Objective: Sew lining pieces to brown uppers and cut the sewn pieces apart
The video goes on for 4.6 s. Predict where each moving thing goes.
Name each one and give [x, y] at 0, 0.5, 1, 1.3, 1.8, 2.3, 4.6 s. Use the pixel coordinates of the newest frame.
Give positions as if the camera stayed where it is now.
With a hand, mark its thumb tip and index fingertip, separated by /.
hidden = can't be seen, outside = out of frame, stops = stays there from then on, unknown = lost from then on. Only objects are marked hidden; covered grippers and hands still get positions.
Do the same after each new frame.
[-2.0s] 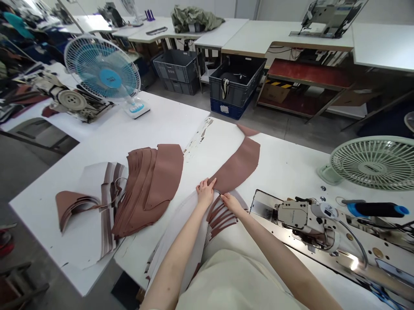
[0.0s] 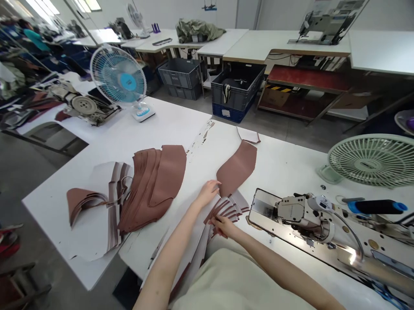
purple thread snips: [214, 220] [225, 198] [222, 196] [235, 200] [226, 196] [198, 235] hidden
brown upper with white lining: [237, 168] [238, 168] [238, 166] [235, 162] [211, 199] [180, 254] [184, 251]
brown upper with white lining: [248, 135] [248, 135] [248, 135] [248, 135] [241, 145] [226, 167] [220, 198]
left hand: [216, 191]/[220, 186] [218, 195]/[223, 185] [217, 196]/[225, 185] [218, 185]/[223, 181] [178, 222]/[178, 221] [154, 260]/[148, 253] [205, 218]/[206, 201]
right hand: [211, 219]/[211, 223] [224, 196]/[225, 203] [221, 194]/[224, 200] [232, 197]/[233, 202] [225, 185]/[222, 186] [192, 242]/[190, 239] unknown

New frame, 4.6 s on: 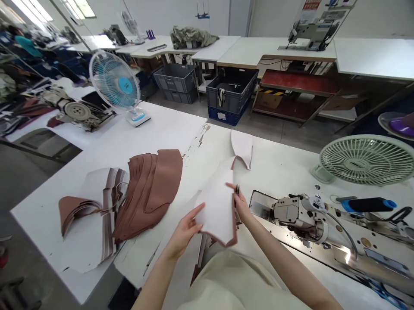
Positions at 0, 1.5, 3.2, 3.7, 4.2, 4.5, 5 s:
purple thread snips: hidden [217, 200] hidden [195, 239] [218, 204] [216, 195] [215, 193]
brown upper with white lining: [217, 202] [182, 241] [182, 241] hidden hidden hidden hidden
brown upper with white lining: [243, 147] [226, 166] [213, 196] [174, 249] [179, 224] stops
brown upper with white lining: hidden [238, 135] [242, 143] [232, 168] stops
left hand: [202, 223]/[203, 205] [215, 202]/[217, 190] [195, 207]/[195, 194] [147, 291]/[152, 275] [208, 183]/[212, 174] [210, 186]/[210, 172] [214, 173]/[214, 168]

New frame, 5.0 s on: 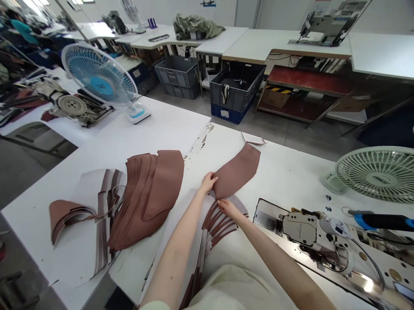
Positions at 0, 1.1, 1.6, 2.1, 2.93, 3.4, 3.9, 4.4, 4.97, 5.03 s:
purple thread snips: [218, 201] [222, 202] hidden hidden [201, 235] [216, 219] [216, 207] [217, 209] [220, 211] [222, 216]
brown upper with white lining: [237, 171] [242, 172] [241, 173] [241, 170] [176, 269] [185, 265] stops
brown upper with white lining: [254, 139] [254, 139] [254, 139] [254, 139] [254, 139] [254, 139] [222, 175] stops
left hand: [217, 177]/[217, 172] [227, 179]/[226, 176] [222, 183]/[221, 184] [225, 176]/[225, 176] outside [212, 213]/[215, 204] [212, 210]/[217, 199] [213, 213]/[218, 200] [218, 206]/[218, 197] [218, 198]/[218, 194]
right hand: [217, 200]/[220, 207] [222, 199]/[222, 206] [221, 200]/[221, 205] [239, 207]/[243, 214] [193, 237]/[190, 242] [212, 220]/[216, 227] [215, 207]/[218, 214] [214, 206]/[218, 212] [219, 212]/[221, 218] [220, 218]/[223, 222]

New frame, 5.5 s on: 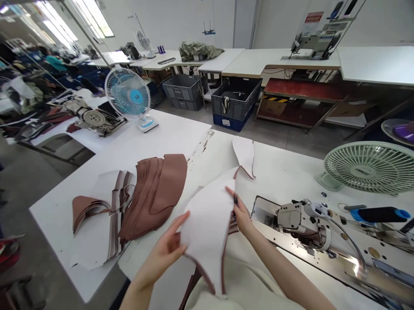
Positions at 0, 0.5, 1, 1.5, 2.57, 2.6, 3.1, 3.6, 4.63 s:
purple thread snips: [235, 199] [195, 251] [217, 224] [220, 206] [220, 205] [220, 205] [238, 191] [197, 242] [216, 210]
brown upper with white lining: [210, 224] [183, 243] [188, 245] [188, 245] [188, 245] [188, 245] [188, 245] hidden hidden
brown upper with white lining: [245, 156] [237, 178] [237, 178] [237, 178] [236, 176] [236, 176] [220, 186] [178, 252] [186, 253]
brown upper with white lining: hidden [253, 146] [253, 146] [253, 146] [253, 146] [253, 146] [255, 151] [225, 181] [226, 179]
left hand: [184, 243]/[186, 215] [160, 250]/[166, 237] [214, 208]/[219, 204] [213, 209]/[220, 196] [212, 203]/[219, 193] [212, 201]/[219, 192] [200, 200]/[201, 199] [140, 282]/[136, 267] [212, 213]/[218, 199]
right hand: [230, 199]/[228, 186] [192, 261]/[189, 253] [212, 224]/[215, 231] [219, 207]/[222, 213] [219, 209]/[223, 213] [219, 210]/[224, 214] [238, 180]/[232, 175] [193, 249]/[189, 249] [214, 208]/[216, 216]

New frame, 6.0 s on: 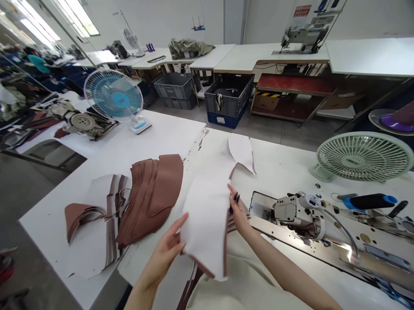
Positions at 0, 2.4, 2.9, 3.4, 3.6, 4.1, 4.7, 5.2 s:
purple thread snips: [235, 200] [221, 211] [232, 201] [211, 232] [202, 244] [224, 207] stops
brown upper with white lining: [207, 215] [189, 245] [189, 245] hidden hidden hidden hidden hidden
brown upper with white lining: [241, 152] [228, 175] [209, 210] [192, 236] [185, 246] stops
brown upper with white lining: hidden [242, 139] [244, 150] [238, 175] stops
left hand: [183, 242]/[184, 216] [219, 208]/[222, 197] [191, 237]/[189, 212] [179, 228]/[186, 216] [214, 206]/[220, 201] [215, 207]/[225, 198] [215, 206]/[224, 196] [217, 201]/[222, 192]
right hand: [226, 197]/[221, 191] [220, 210]/[222, 217] [227, 203]/[225, 195] unknown

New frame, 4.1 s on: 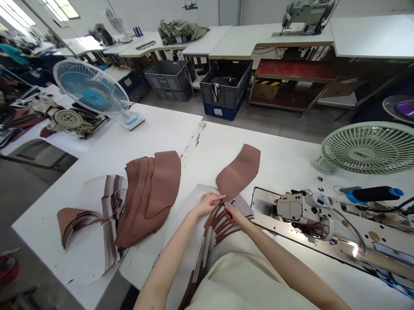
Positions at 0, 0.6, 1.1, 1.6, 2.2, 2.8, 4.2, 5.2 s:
purple thread snips: [224, 205] [223, 203] [226, 202] [223, 207] [220, 214] hidden [219, 238] [217, 246]
brown upper with white lining: [239, 172] [240, 171] [239, 169] [219, 180] [182, 251] [217, 271] [215, 279] [215, 288]
left hand: [216, 206]/[225, 196] [216, 205]/[225, 194] [218, 199]/[222, 190] [197, 181]/[196, 178] [164, 275]/[160, 259] [210, 238]/[214, 231] [211, 248]/[219, 240] [214, 252]/[219, 252]

